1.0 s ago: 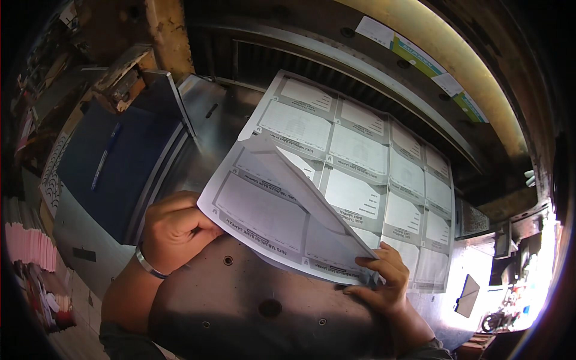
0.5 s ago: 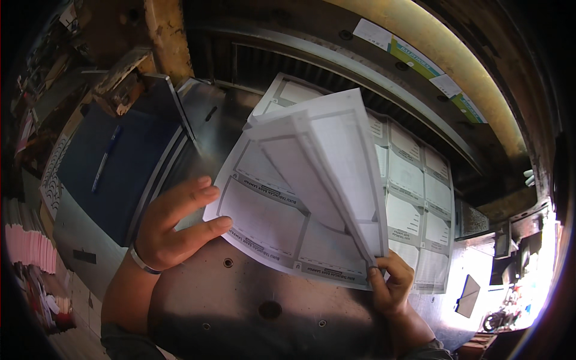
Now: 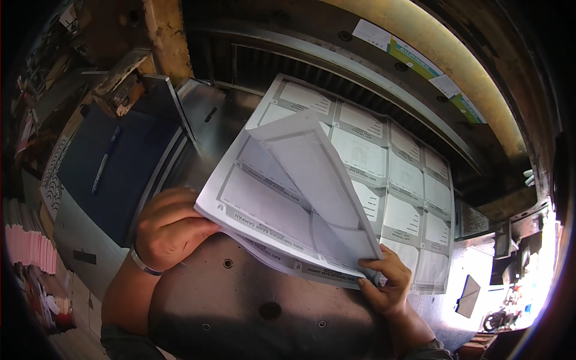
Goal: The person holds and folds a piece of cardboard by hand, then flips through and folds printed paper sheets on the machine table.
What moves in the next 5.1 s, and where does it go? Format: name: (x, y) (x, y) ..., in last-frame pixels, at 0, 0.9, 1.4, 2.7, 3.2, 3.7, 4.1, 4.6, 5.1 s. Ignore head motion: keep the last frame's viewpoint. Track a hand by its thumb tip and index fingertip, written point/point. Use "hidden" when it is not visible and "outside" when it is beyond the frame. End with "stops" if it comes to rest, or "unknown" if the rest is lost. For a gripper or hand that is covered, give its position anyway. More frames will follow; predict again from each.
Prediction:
stack of gray-and-white printed sheets: (353, 178) (354, 178) (364, 173) (333, 285) (349, 274) (338, 226) (330, 229) (332, 234) (353, 288)
left hand: (216, 226)/(213, 219) (214, 223)/(211, 218) (228, 214)/(197, 186) (199, 294)/(210, 278) (202, 280)/(205, 251) (203, 274)/(209, 246) (204, 271)/(211, 246) (199, 255)/(201, 237) (213, 276)/(213, 255)
right hand: (359, 277)/(364, 263) (361, 277)/(364, 264) (347, 280)/(351, 267) (315, 356)/(315, 356) (317, 355)/(325, 346) unknown

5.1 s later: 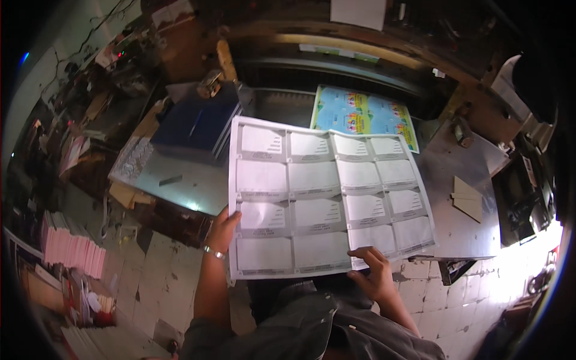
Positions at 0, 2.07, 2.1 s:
stack of gray-and-white printed sheets: (331, 193) (348, 194) (349, 195)
left hand: (238, 211)/(239, 202) (274, 218)/(264, 190) (267, 215)/(260, 191)
right hand: (346, 276)/(351, 251) (331, 280)/(326, 255) (330, 281)/(325, 256)

